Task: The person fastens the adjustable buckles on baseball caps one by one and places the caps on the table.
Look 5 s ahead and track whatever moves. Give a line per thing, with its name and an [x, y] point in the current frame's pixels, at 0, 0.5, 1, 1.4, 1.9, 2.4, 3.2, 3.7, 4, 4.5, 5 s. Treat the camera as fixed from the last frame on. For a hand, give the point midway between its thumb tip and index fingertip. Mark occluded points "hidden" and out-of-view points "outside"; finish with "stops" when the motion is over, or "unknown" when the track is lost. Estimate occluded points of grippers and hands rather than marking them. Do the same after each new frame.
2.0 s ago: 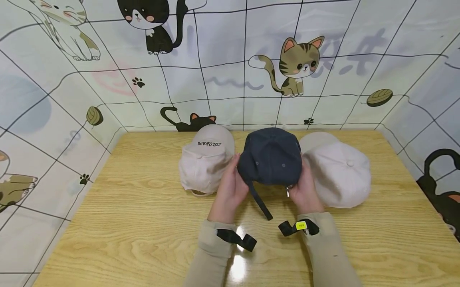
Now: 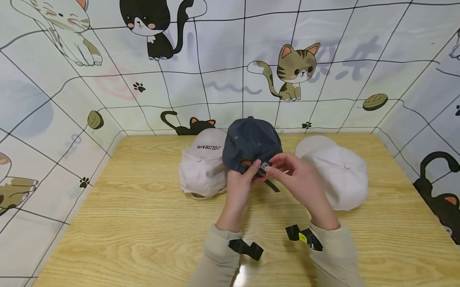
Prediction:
left hand: [261, 164] [263, 164] [258, 162] [258, 161] [259, 162] [265, 163] [283, 181] [290, 192] [289, 189] [275, 184] [267, 165]
right hand: [273, 165] [271, 164] [268, 164] [267, 164] [269, 167] [273, 162] [280, 158] [279, 159] [277, 161] [292, 164] [291, 159]

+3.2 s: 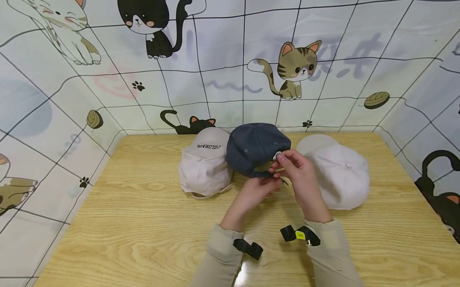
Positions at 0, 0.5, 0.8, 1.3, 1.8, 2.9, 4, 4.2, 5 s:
navy blue baseball cap: [257, 147] [256, 148] [255, 148] [254, 148] [254, 141] [247, 138] stops
left hand: [283, 181] [291, 191] [290, 188] [276, 183] [268, 165] [261, 157] [264, 158] [265, 159] [266, 165]
right hand: [281, 158] [280, 159] [278, 161] [293, 163] [292, 159] [278, 161] [272, 164] [272, 164] [265, 167]

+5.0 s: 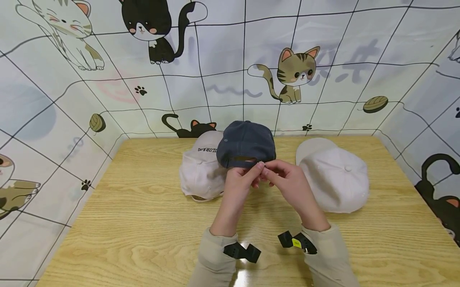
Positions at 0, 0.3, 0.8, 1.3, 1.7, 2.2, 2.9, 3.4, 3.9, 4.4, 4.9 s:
left hand: [266, 167] [265, 172] [261, 174] [253, 176] [249, 175] [249, 175] [255, 176] stops
right hand: [264, 169] [262, 172] [260, 176] [260, 179] [262, 184] [261, 182] [262, 177] stops

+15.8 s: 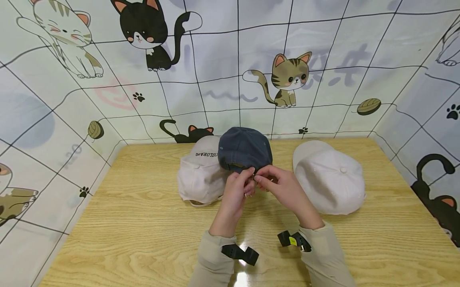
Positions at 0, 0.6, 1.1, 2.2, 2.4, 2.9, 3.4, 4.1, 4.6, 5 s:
left hand: [252, 178] [252, 178] [252, 178] [252, 175] [252, 174] [256, 176] [258, 175] [254, 177] [256, 176] [251, 163]

